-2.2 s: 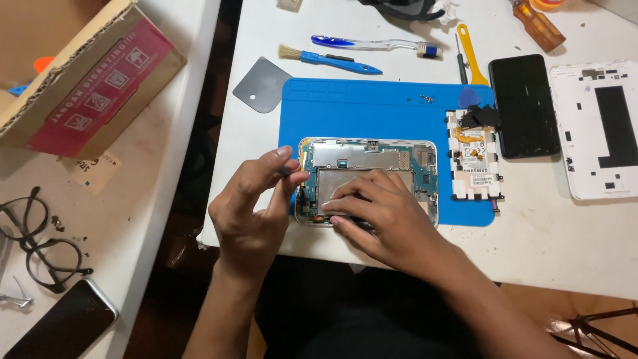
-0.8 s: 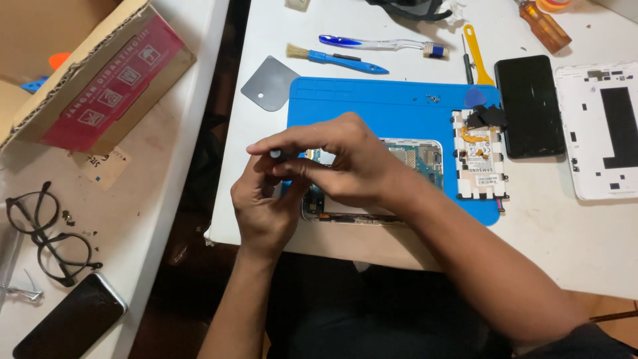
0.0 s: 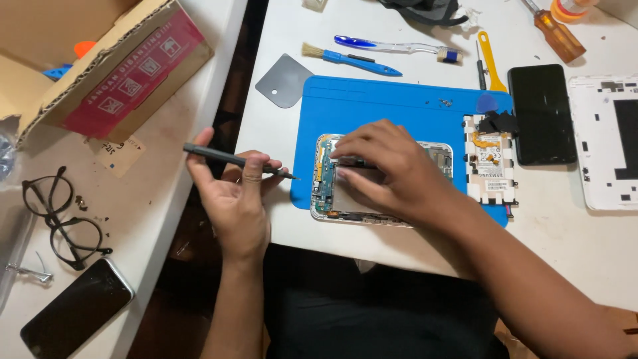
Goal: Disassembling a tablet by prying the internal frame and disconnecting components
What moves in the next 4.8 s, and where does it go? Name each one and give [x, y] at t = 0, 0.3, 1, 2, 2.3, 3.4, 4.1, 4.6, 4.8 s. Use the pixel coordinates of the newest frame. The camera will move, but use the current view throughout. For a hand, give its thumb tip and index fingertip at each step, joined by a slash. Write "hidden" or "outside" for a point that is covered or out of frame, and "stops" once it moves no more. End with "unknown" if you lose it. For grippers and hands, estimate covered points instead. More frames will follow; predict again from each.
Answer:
black precision screwdriver: [239, 162] [238, 161] [242, 157] [252, 166] [255, 162] [265, 158] [283, 156] [276, 147] [274, 142]
left hand: [257, 155]/[210, 132] [263, 155]/[187, 134] [273, 151]/[238, 153] [289, 163]/[253, 158] [286, 156]/[255, 159] [293, 158]/[254, 129] [312, 165]/[291, 127] [311, 157]/[278, 129] [308, 152]/[276, 125]
right hand: [341, 177]/[333, 156] [341, 226]/[335, 187] [341, 230]/[334, 193] [365, 179]/[370, 155] [356, 172]/[362, 144] [362, 162]/[359, 150] [373, 166]/[368, 154] [431, 219]/[436, 199] [453, 206]/[469, 167]

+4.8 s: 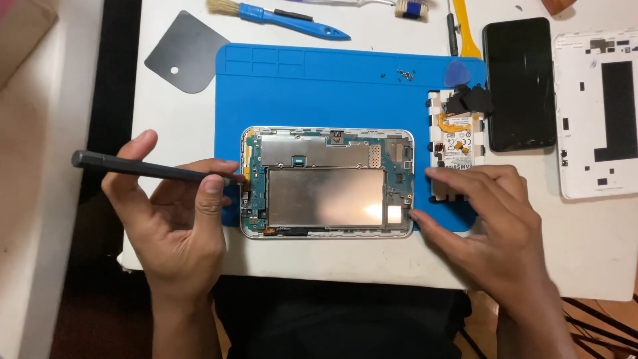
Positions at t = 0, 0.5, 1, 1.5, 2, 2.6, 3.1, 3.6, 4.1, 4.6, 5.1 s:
black precision screwdriver: [158, 171] [160, 163] [147, 161] [212, 192] [188, 204] [169, 208] [142, 230] [165, 252] [232, 279] [287, 276] [204, 235]
tablet motherboard with metal shield: [321, 152] [321, 152] [321, 152] [321, 152] [323, 148] [322, 142] [323, 143] [329, 143] [335, 149] [334, 153] [330, 155]
left hand: [216, 176]/[158, 145] [219, 171]/[162, 136] [199, 169]/[114, 126] [282, 216]/[222, 202] [271, 213]/[210, 209] [270, 214]/[203, 213] [259, 218]/[185, 229] [273, 238]/[207, 251] [314, 266]/[265, 275] [324, 260]/[292, 272] [230, 254]/[231, 237]
right hand: [413, 217]/[431, 173] [402, 201]/[394, 158] [406, 197]/[390, 164] [410, 204]/[391, 155] [397, 208]/[384, 151] [403, 192]/[386, 142] [411, 172]/[392, 142] [430, 148]/[407, 134] [431, 152]/[414, 141] [419, 156]/[405, 137] [390, 234]/[368, 194]

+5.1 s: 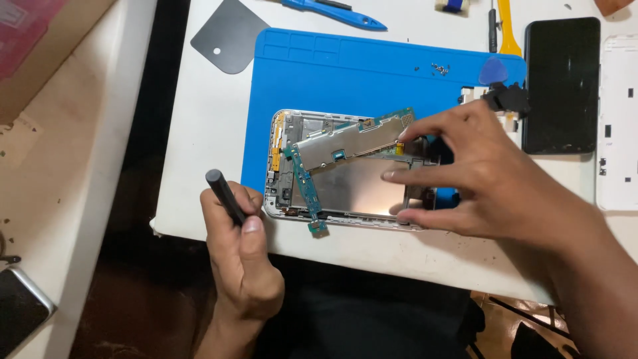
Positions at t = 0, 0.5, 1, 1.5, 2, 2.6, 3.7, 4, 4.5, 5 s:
black precision screwdriver: [229, 201] [239, 172] [348, 110] [372, 60] stops
clear and blue toothbrush: [444, 4] [444, 4] [444, 4] outside [454, 41] [367, 185] [255, 179] [249, 171] [316, 203] [364, 218]
tablet motherboard with metal shield: [353, 142] [356, 140] [363, 141] [358, 143] [361, 142] [361, 142] [352, 142] [350, 135] [345, 108] [346, 102]
opened tablet chassis: [352, 174] [352, 174] [352, 174] [352, 174] [352, 174] [352, 174] [352, 174] [345, 167] [335, 140] [337, 137]
left hand: [251, 223]/[253, 208] [243, 200]/[258, 189] [324, 129]/[343, 94] outside [417, 40]/[430, 29] [333, 213]/[357, 180] [263, 206]/[245, 168] [260, 198]/[241, 158] [304, 237]/[306, 191] [341, 260]/[356, 217]
right hand: [405, 225]/[387, 183] [428, 201]/[419, 175] [423, 208]/[431, 193] [421, 187]/[426, 176] [499, 88]/[556, 5] [446, 184]/[422, 153] [410, 239]/[388, 146] [402, 233]/[391, 142] [375, 219]/[387, 128] [384, 220]/[401, 119]

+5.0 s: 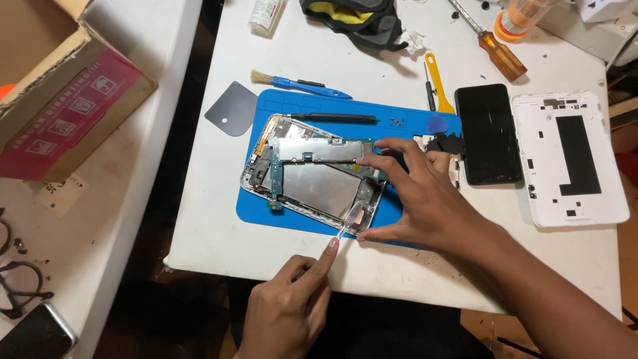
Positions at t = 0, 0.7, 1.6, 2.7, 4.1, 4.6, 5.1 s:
clear and blue toothbrush: [338, 237] [343, 228] [346, 236] [341, 247] [304, 252] [302, 248] [317, 249]
left hand: [325, 279]/[333, 239] [336, 271]/[343, 226] [340, 278]/[348, 233] [317, 284]/[342, 245] [289, 287]/[300, 241] [278, 281]/[300, 239] [312, 254]/[304, 253]
right hand: [360, 243]/[363, 160] [360, 243]/[359, 160] [363, 242]/[361, 160] [371, 231]/[358, 176] [365, 246]/[351, 193] [365, 244]/[351, 193] [366, 238]/[351, 196]

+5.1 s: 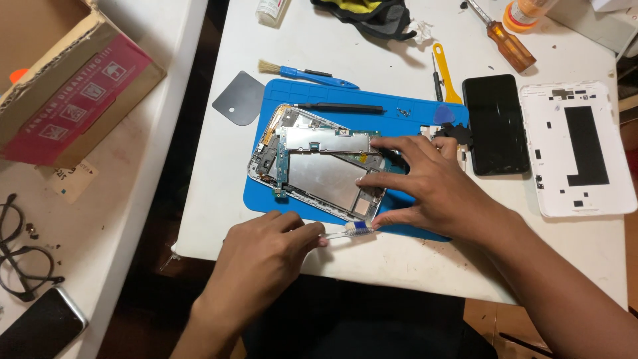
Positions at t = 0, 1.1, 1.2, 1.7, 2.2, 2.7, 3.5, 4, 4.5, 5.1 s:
clear and blue toothbrush: [327, 235] [315, 227] [309, 224] [297, 216] [281, 217] [282, 223] [296, 213] [300, 210] [331, 222] [315, 216]
left hand: [321, 242]/[313, 241] [310, 229]/[309, 242] [298, 225]/[302, 234] [291, 224]/[292, 220] [279, 222]/[278, 223] [278, 233]/[276, 235] [279, 253]/[291, 203] [284, 255]/[295, 205] [319, 269]/[327, 213] [296, 257]/[310, 207]

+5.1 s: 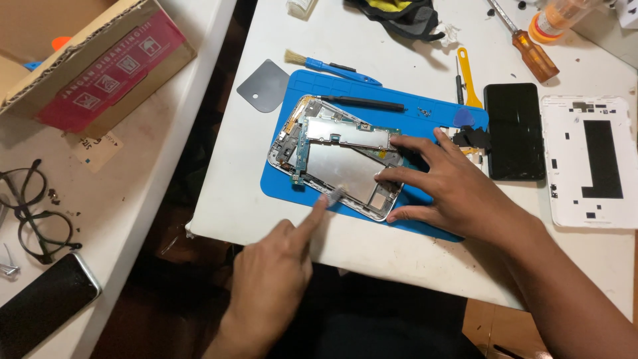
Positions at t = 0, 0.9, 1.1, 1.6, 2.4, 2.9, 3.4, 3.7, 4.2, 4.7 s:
clear and blue toothbrush: [328, 203] [315, 200] [346, 221] [337, 227] [336, 232] [351, 236] [340, 218] [341, 222] [354, 227] [348, 235]
left hand: [306, 242]/[324, 195] [296, 233]/[309, 189] [326, 260]/[349, 213] [322, 260]/[347, 214] [331, 259]/[350, 216] [336, 264]/[364, 224] [313, 241]/[350, 215] [328, 231]/[370, 208] [334, 253]/[368, 217] [331, 256]/[360, 225]
right hand: [392, 219]/[378, 177] [390, 218]/[378, 176] [391, 218]/[380, 176] [392, 218]/[379, 179] [393, 218]/[378, 178] [392, 219]/[380, 180] [392, 218]/[379, 178] [395, 217]/[379, 179] [395, 234]/[378, 177] [397, 231]/[379, 179]

